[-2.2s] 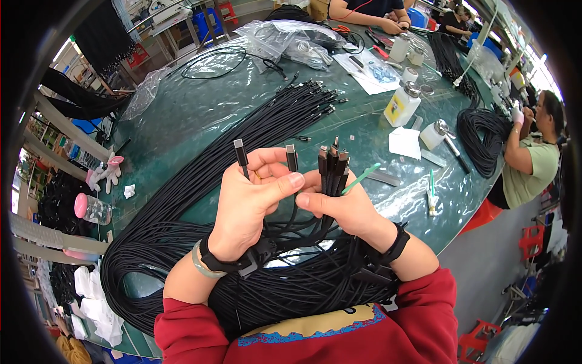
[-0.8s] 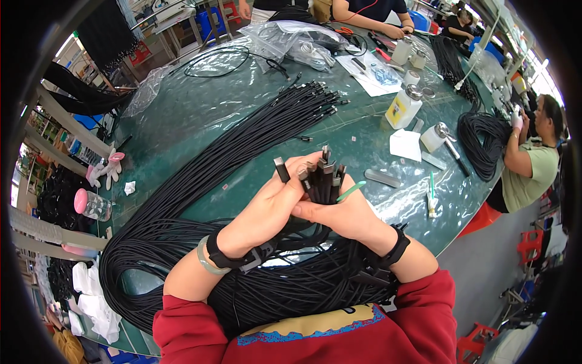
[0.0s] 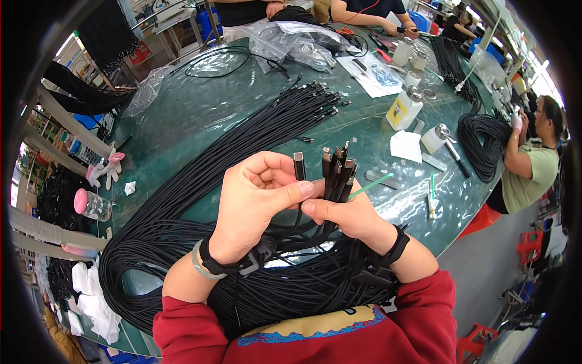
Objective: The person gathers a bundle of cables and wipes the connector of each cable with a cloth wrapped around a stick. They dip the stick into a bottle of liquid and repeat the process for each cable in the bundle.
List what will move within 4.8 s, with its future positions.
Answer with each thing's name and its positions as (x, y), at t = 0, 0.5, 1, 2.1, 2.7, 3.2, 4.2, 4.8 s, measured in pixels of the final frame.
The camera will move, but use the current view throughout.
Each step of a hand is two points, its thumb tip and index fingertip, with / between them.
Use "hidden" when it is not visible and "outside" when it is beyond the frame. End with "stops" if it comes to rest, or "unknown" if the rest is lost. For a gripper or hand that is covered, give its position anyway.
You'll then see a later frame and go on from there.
bundle of black cables: (336, 180) (335, 180) (331, 188) (335, 179) (338, 180) (338, 171) (327, 189) (329, 190)
green toothbrush: (369, 186) (368, 186) (366, 193) (364, 179) (366, 180) (361, 171) (423, 179) (451, 167)
green stick wrapped with white cloth: (432, 197) (432, 197) (432, 197) (432, 197) (432, 197) (432, 197) (436, 216) (428, 199)
left hand: (307, 186)/(297, 168) (306, 184)/(297, 170) (296, 176)/(289, 181) (308, 189)/(305, 176) (309, 184)/(321, 173) (306, 181)/(313, 178) (329, 202)/(341, 199) (331, 210)/(343, 204)
right hand: (303, 207)/(299, 202) (303, 211)/(294, 201) (301, 224)/(295, 219) (303, 213)/(309, 202) (303, 216)/(295, 181) (305, 198)/(302, 183) (423, 189)/(432, 189) (430, 173)/(417, 192)

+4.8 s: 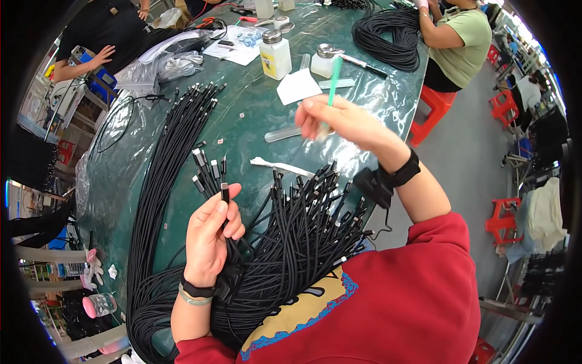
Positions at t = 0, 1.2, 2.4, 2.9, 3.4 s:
green toothbrush: (334, 80) (253, 177) (246, 174) (272, 168) (264, 161)
green stick wrapped with white cloth: (324, 127) (223, 153) (216, 152) (233, 151) (229, 154)
right hand: (310, 101)/(313, 127) (226, 179)/(224, 166) (221, 179)/(217, 166) (233, 176)/(227, 161) (229, 176)/(224, 162)

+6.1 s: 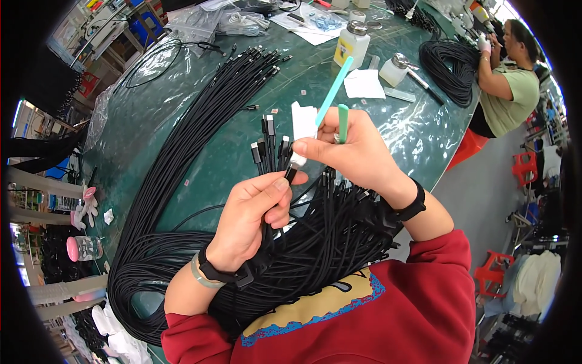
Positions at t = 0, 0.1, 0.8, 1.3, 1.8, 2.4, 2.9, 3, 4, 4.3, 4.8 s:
bundle of black cables: hidden hidden (273, 162) (271, 160) (270, 160) (268, 158) (258, 158) (258, 159) (249, 159) stops
green toothbrush: (343, 125) (352, 124) (350, 120) (342, 140) (341, 134) (346, 130) (364, 135) (337, 155) (350, 155) (350, 138) (358, 131)
green stick wrapped with white cloth: (318, 118) (324, 121) (324, 117) (323, 117) (319, 121) (321, 120) (333, 120) (317, 125) (325, 125) stops

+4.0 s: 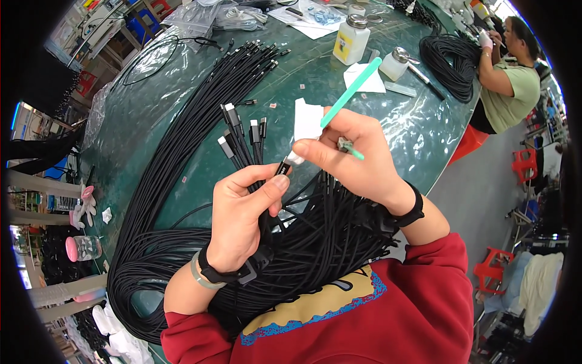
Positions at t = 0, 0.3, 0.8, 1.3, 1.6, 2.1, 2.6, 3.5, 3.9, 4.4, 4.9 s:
bundle of black cables: (247, 155) (248, 156) (248, 155) (250, 157) (252, 156) (254, 155) (262, 154) (248, 150) (244, 151) (247, 151) (266, 151)
green toothbrush: (351, 150) (351, 133) (359, 125) (343, 165) (340, 157) (344, 156) (351, 164) (367, 166) (351, 182) (340, 177) (358, 119)
green stick wrapped with white cloth: (326, 119) (322, 119) (324, 116) (321, 128) (318, 122) (327, 122) (331, 123) (340, 131) (331, 134) (326, 127) (362, 112)
right hand: (300, 148)/(300, 133) (298, 147)/(296, 133) (300, 146)/(297, 133) (300, 155)/(301, 140) (296, 153)/(298, 138) (295, 152)/(303, 140) (299, 156)/(307, 143) (312, 148)/(317, 135) (305, 152)/(313, 140) (296, 166)/(306, 151) (359, 124)/(364, 122)

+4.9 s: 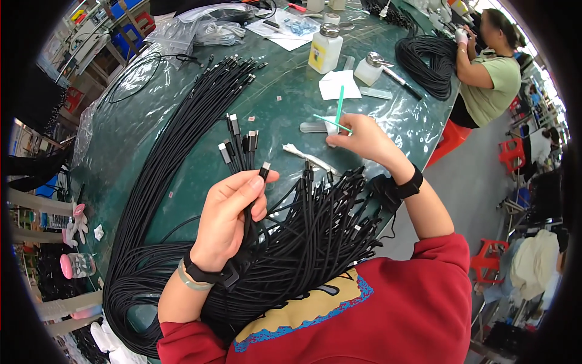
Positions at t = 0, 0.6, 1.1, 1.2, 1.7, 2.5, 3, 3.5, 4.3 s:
bundle of black cables: (242, 161) (239, 159) (232, 157) (233, 157) (232, 160) (236, 162) (236, 160) (228, 159) (225, 169)
green toothbrush: (333, 124) (366, 13) (341, 6) (341, 5) (334, 6) (355, 14) (361, 15) (369, 12) (315, 132)
left hand: (258, 180)/(273, 178) (255, 177)/(272, 178) (254, 175)/(269, 176) (255, 175)/(269, 176) (256, 178)/(269, 177) (262, 178)/(277, 176) (262, 176)/(277, 175) (260, 179)/(272, 172) (257, 194)/(262, 181)
right hand: (333, 129)/(339, 126) (347, 23)/(348, 35) (332, 18)/(337, 23) (331, 18)/(337, 22) (329, 19)/(332, 23) (337, 20)/(343, 25) (343, 20)/(344, 26) (346, 15)/(344, 17) (275, 169)/(270, 161)

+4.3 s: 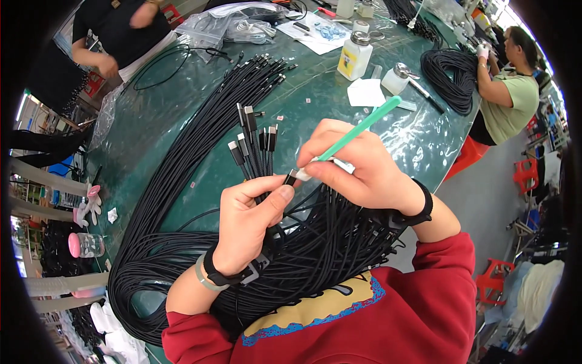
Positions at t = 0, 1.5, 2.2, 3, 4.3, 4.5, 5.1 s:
bundle of black cables: (257, 164) (260, 158) (259, 159) (270, 160) (252, 161) (251, 159) (255, 156)
green toothbrush: (350, 136) (349, 143) (357, 144) (363, 130) (359, 145) (359, 115) (376, 82)
left hand: (287, 191)/(292, 179) (280, 177)/(293, 172) (281, 179)/(292, 176) (277, 175)/(298, 181) (290, 186)/(291, 172) (287, 184)/(290, 171) (287, 182)/(289, 169)
right hand: (309, 168)/(305, 160) (306, 161)/(301, 155) (310, 161)/(307, 154) (317, 152)/(313, 144) (318, 163)/(316, 160) (344, 136)/(339, 131) (375, 90)/(379, 89)

